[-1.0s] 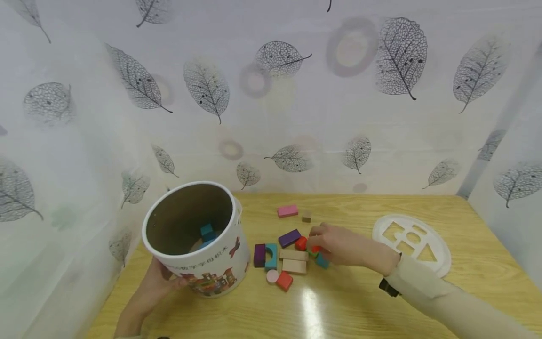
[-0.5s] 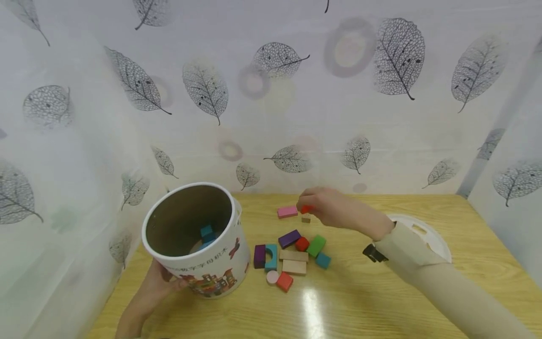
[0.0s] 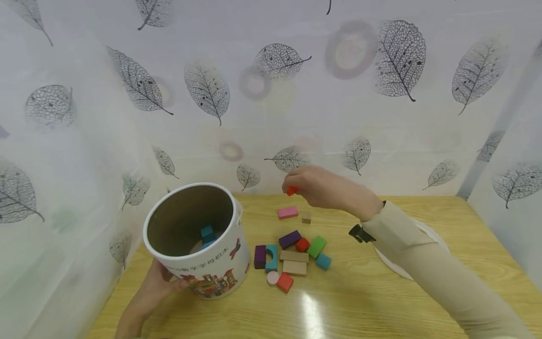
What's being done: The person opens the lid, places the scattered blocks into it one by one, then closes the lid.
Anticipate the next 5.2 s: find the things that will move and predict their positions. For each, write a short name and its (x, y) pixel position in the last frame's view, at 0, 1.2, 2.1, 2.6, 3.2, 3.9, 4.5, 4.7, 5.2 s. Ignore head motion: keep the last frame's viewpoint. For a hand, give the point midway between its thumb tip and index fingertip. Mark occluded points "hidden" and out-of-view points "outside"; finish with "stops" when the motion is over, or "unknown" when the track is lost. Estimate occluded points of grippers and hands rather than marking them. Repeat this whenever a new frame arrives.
small red block: (292, 190) (220, 198) (186, 219) hidden hidden hidden hidden hidden hidden
green rectangular block: (317, 247) (317, 247) (317, 247) (317, 247) (316, 254) (326, 250) (326, 252) (333, 248) (333, 249)
right hand: (290, 195) (221, 203) (184, 225) (248, 193) (319, 259) (335, 253) (324, 255) (328, 255) (329, 254)

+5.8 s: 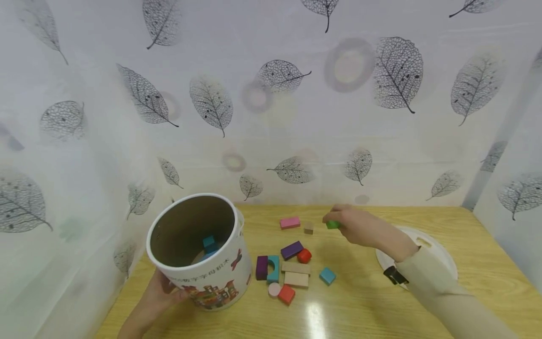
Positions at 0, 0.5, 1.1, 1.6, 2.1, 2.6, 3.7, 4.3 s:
green rectangular block: (333, 224) (331, 218) (306, 203) (263, 202) (216, 208) (199, 218) hidden hidden
right hand: (332, 226) (329, 220) (305, 204) (261, 205) (214, 213) (197, 223) (202, 217) (262, 200)

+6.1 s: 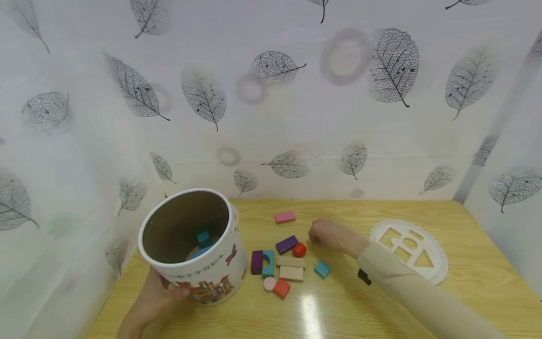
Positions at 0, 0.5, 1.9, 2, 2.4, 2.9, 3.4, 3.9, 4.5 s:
small plain wooden cube: hidden hidden (263, 190) (255, 191) (220, 197) (202, 207) (199, 210) (195, 251) (195, 251)
right hand: (317, 243) (318, 246) (262, 196) (253, 196) (217, 206) (197, 218) (195, 219) (235, 209) (304, 255)

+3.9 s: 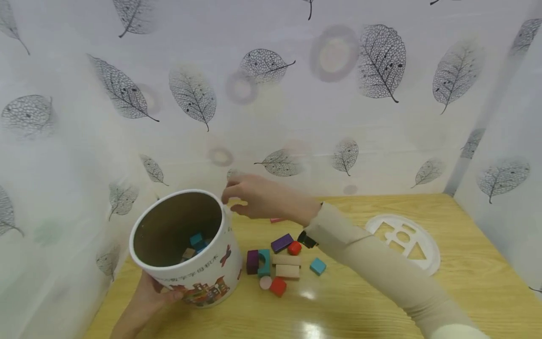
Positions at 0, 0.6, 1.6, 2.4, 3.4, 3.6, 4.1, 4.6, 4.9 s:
blue square block: (318, 266) (318, 266) (318, 268) (317, 225) (278, 201) (255, 197) (193, 212) (182, 216) (184, 217)
right hand: (228, 209) (299, 253) (317, 276) (313, 233) (276, 210) (251, 207) (193, 221) (180, 225) (182, 224)

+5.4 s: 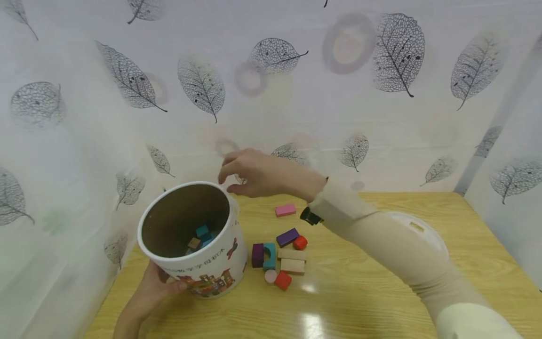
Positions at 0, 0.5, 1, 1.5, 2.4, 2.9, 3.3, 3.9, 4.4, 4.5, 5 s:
red polygonal block: (300, 243) (300, 243) (301, 244) (310, 245) (312, 243) (306, 214) (294, 185) (267, 185) (201, 207) (196, 209) (202, 244)
right hand: (224, 191) (278, 203) (300, 248) (310, 251) (309, 250) (304, 221) (294, 193) (265, 193) (198, 216) (192, 218) (187, 219)

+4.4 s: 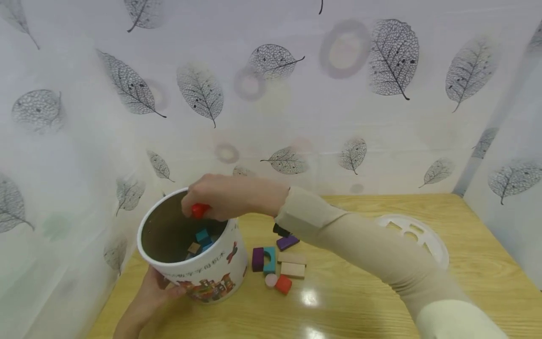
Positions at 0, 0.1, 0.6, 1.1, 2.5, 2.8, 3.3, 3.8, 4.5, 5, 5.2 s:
red polygonal block: (200, 210) (195, 213) (201, 248) stops
pink rectangular block: (284, 213) (284, 213) (284, 213) (284, 213) (297, 225) (305, 227) (309, 223) (292, 202) (269, 184) (239, 193) (215, 203)
right hand: (197, 219) (191, 222) (186, 223) (225, 193) (292, 229) (300, 229) (305, 226) (289, 203) (264, 187) (235, 198) (210, 206)

